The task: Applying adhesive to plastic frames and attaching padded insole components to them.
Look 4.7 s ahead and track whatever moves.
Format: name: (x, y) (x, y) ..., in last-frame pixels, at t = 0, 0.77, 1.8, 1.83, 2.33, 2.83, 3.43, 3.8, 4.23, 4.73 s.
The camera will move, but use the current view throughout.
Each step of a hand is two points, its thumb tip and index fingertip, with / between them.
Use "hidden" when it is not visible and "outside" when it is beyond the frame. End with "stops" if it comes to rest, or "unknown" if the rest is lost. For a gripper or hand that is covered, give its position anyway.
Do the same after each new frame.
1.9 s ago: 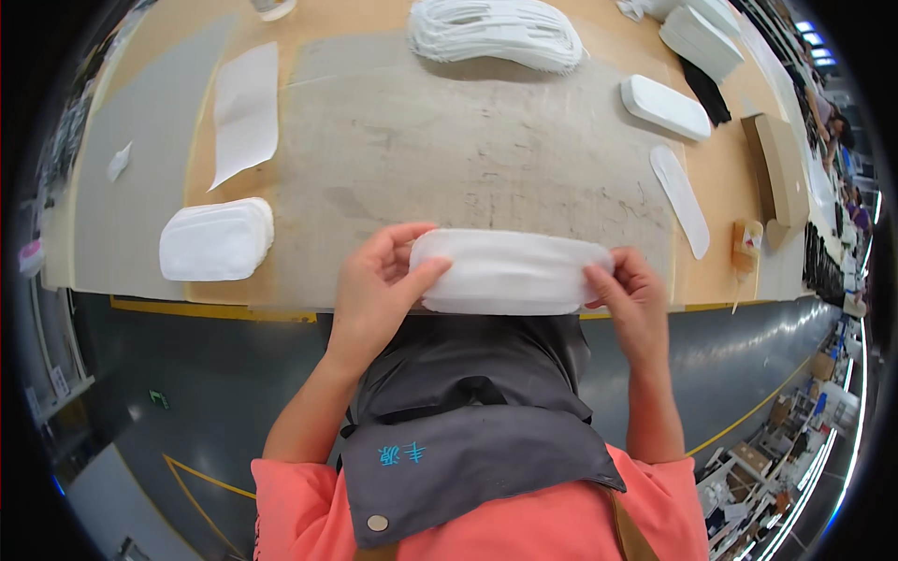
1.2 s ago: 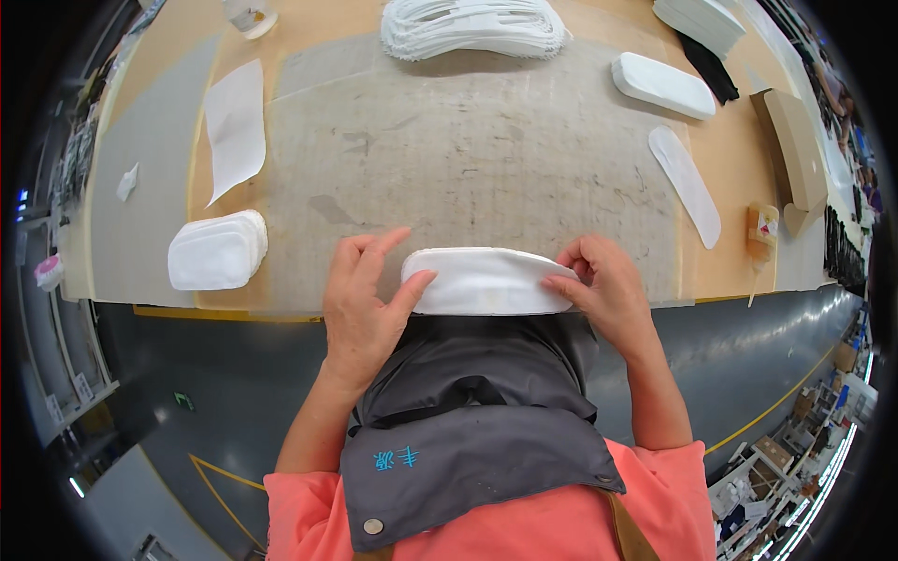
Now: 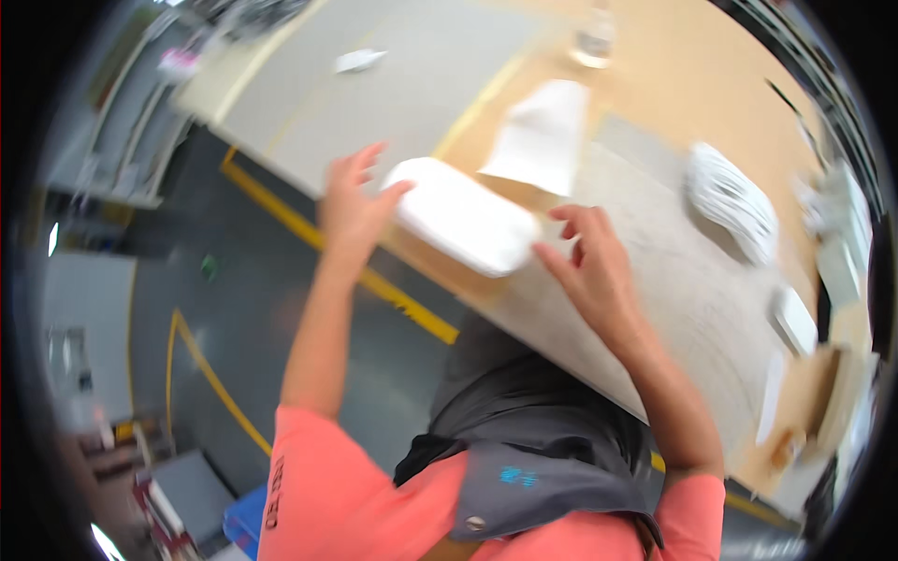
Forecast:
white oval plastic frame with tab: hidden hidden hidden hidden (804, 163) (783, 351) (752, 391) (751, 389) (766, 397) (774, 396)
white oval plastic frame with tab: hidden hidden hidden hidden (802, 162) (773, 353) (736, 388) (734, 387) hidden hidden
white oval plastic frame with tab: hidden hidden hidden hidden (802, 162) (774, 353) (737, 388) (735, 387) hidden hidden
left hand: (400, 187)/(378, 150) (698, 252)/(706, 226) (711, 231)/(723, 210) (711, 231)/(723, 210) (717, 229)/(734, 195) (678, 282)/(696, 257) (679, 347)/(698, 330) (688, 366)/(706, 350) (755, 371)/(749, 373) (777, 376)/(770, 379)
right hand: (538, 251)/(553, 224) (744, 203)/(743, 195) (747, 192)/(747, 186) (752, 187)/(752, 184) (813, 180)/(805, 173) (791, 380)/(799, 364) (730, 403)/(734, 401) (723, 396)/(728, 395) (733, 421)/(742, 418) (770, 422)/(763, 411)

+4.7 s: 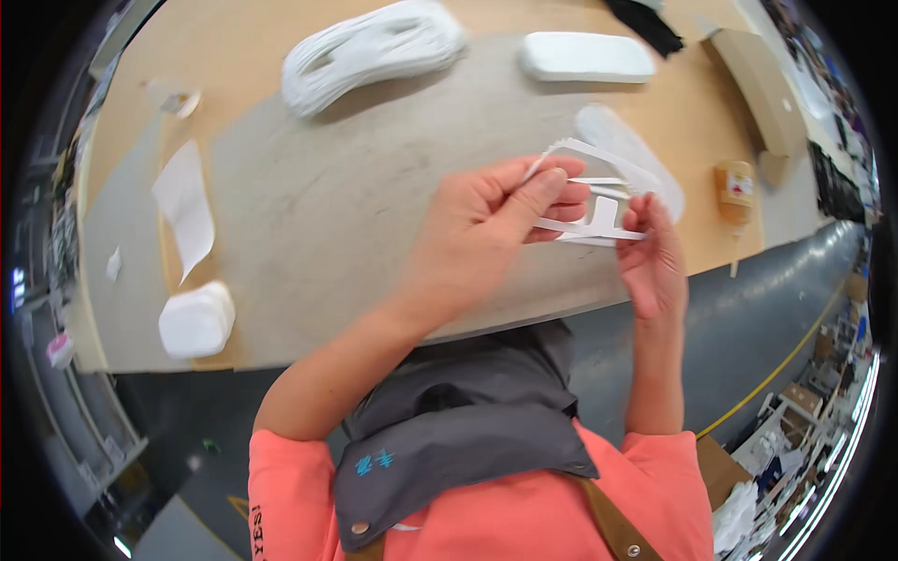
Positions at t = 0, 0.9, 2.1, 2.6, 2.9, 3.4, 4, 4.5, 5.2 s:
white oval plastic frame with tab: (589, 192) (425, 307) stops
white oval plastic frame with tab: hidden (560, 213) (564, 210) (563, 210) (575, 212) (579, 232) (413, 240) stops
left hand: (548, 173)/(566, 174) (370, 335)/(343, 288) (432, 350)/(393, 263) (458, 329)/(429, 246) (518, 205)/(529, 206) (560, 222)/(580, 222) (342, 257)/(342, 238) (349, 266)/(317, 216) (501, 308)/(487, 204)
right hand: (658, 204)/(638, 198) (509, 299)/(514, 270) (556, 255)/(553, 241) (548, 239)/(546, 236) (574, 244)/(579, 238) (649, 223)/(626, 219) (498, 227)/(498, 203) (499, 227)/(507, 188) (621, 198)/(624, 194)

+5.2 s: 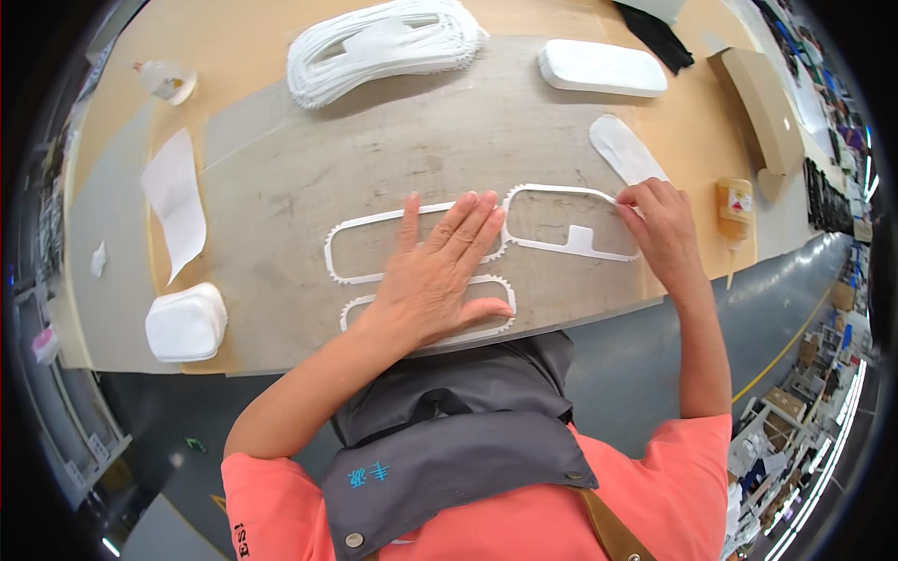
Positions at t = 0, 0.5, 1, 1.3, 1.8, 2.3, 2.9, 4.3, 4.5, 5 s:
white oval plastic frame with tab: (572, 222) (681, 217) (555, 259) (428, 179) (404, 172) stops
amber glue squeeze bottle: (735, 208) (735, 208) (735, 208) (735, 208) (735, 208) (735, 208) (745, 209) (533, 190) (536, 187) (533, 181)
left hand: (507, 315)/(496, 211) (513, 306)/(495, 187) (485, 252)/(486, 224) (345, 187)/(350, 181) (336, 185)/(326, 167) (488, 221)/(474, 123) (720, 494)/(721, 440) (412, 262)/(389, 206) (413, 264)/(389, 209) (412, 279)/(391, 228)
right hand: (626, 208)/(630, 204) (676, 205)/(683, 204) (657, 240)/(668, 221) (518, 133)/(516, 127) (473, 136)/(474, 125) (649, 120)/(656, 100) (736, 196)/(732, 195) (502, 243)/(574, 149) (516, 233)/(578, 142) (518, 220)/(577, 140)

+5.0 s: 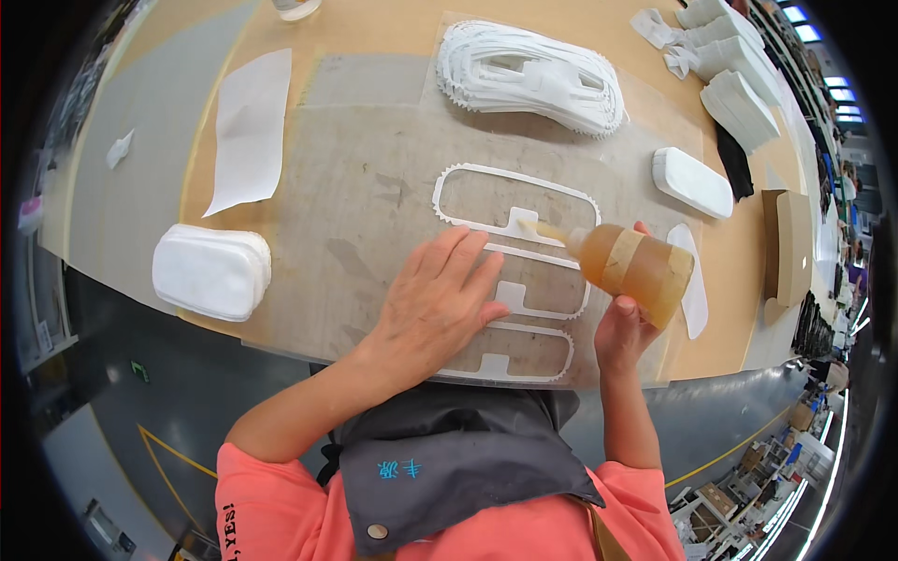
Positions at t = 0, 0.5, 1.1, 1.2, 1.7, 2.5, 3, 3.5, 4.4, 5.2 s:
amber glue squeeze bottle: (634, 269) (633, 267) (613, 356) (614, 352) (617, 336) (594, 416) (618, 370) (583, 407) (535, 405) (534, 398)
left hand: (494, 311)/(498, 258) (478, 346)/(480, 300) (476, 351)/(484, 309) (477, 355)/(483, 312) (471, 385)/(476, 355) (462, 404)/(471, 384) (449, 420)/(453, 410) (445, 419)/(447, 409) (430, 412)/(431, 404) (427, 408)/(425, 400)
right hand: (623, 301)/(669, 245) (662, 279)/(648, 240) (590, 392)/(657, 318) unknown

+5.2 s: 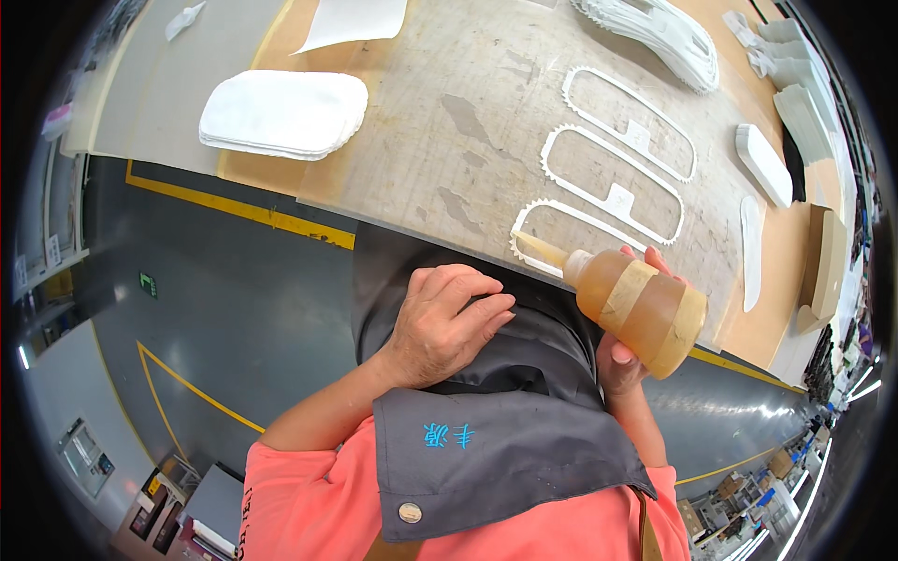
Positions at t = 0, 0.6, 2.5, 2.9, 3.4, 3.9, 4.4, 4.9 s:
amber glue squeeze bottle: (638, 309) (645, 302) (720, 351) (713, 364) (701, 369) (681, 353) (659, 309) (729, 307)
right hand: (613, 365)/(679, 268) (597, 351)/(686, 261) (715, 376)/(742, 333) (714, 389)/(734, 345) (702, 393)/(717, 350) (684, 381)/(698, 329) (681, 339)/(679, 278) (744, 342)/(750, 281)

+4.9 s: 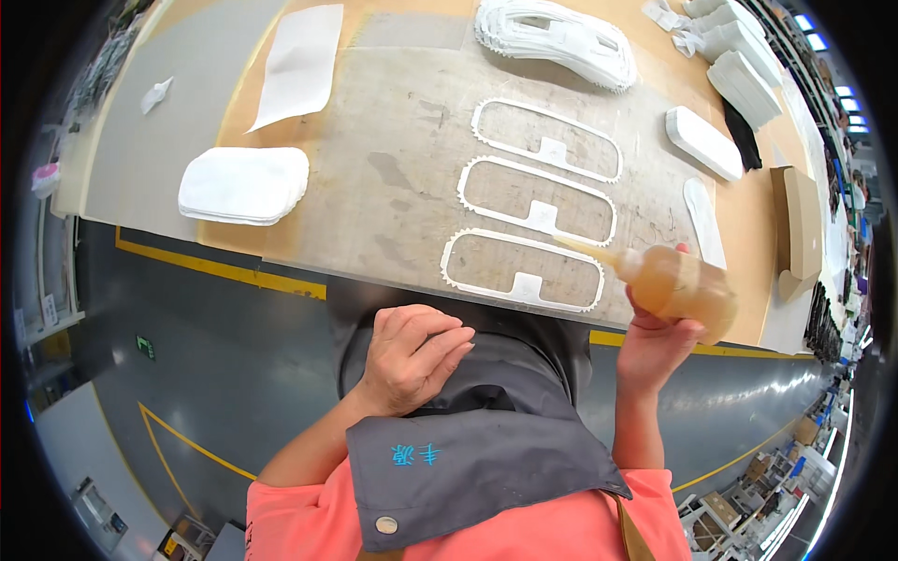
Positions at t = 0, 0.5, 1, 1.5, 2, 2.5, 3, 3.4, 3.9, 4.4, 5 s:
amber glue squeeze bottle: (679, 290) (643, 275) (613, 256) (596, 239) (587, 225) (603, 213) (642, 237) (668, 256) (695, 271) (698, 291) (687, 306)
left hand: (464, 345)/(468, 331) (464, 339)/(469, 323) (459, 337)/(461, 322) (454, 334)/(456, 318) (455, 333)/(454, 315) (453, 328)/(453, 312) (455, 331)/(458, 313) (459, 331)/(464, 314) (468, 329)/(472, 316) (473, 334)/(477, 321) (474, 340)/(478, 328)
right hand: (698, 320)/(701, 259) (641, 301)/(663, 247) (609, 288)/(638, 223) (588, 271)/(630, 200) (568, 270)/(623, 182) (576, 249)/(639, 175) (624, 266)/(678, 209) (646, 281)/(704, 238) (689, 291)/(719, 255) (701, 308)/(720, 275) (700, 325)/(704, 290)

